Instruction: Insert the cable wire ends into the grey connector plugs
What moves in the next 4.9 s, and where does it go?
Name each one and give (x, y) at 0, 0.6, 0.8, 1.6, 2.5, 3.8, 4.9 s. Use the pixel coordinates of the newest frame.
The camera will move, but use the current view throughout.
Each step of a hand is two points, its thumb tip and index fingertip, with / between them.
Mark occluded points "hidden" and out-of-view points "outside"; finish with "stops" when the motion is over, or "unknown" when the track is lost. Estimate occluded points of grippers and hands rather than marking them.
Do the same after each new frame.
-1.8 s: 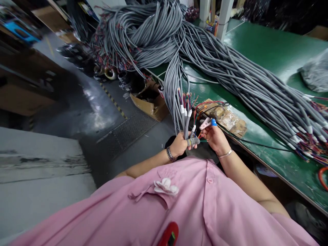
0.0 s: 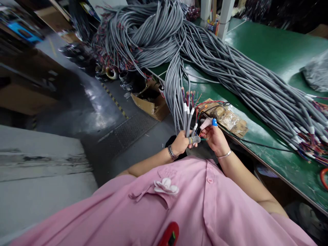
right hand: (214, 120)/(206, 125) (213, 119)/(206, 124) (213, 118)/(206, 123) (212, 118)/(206, 123) (213, 118)/(207, 124) (214, 120)/(205, 125) (198, 135)/(199, 136)

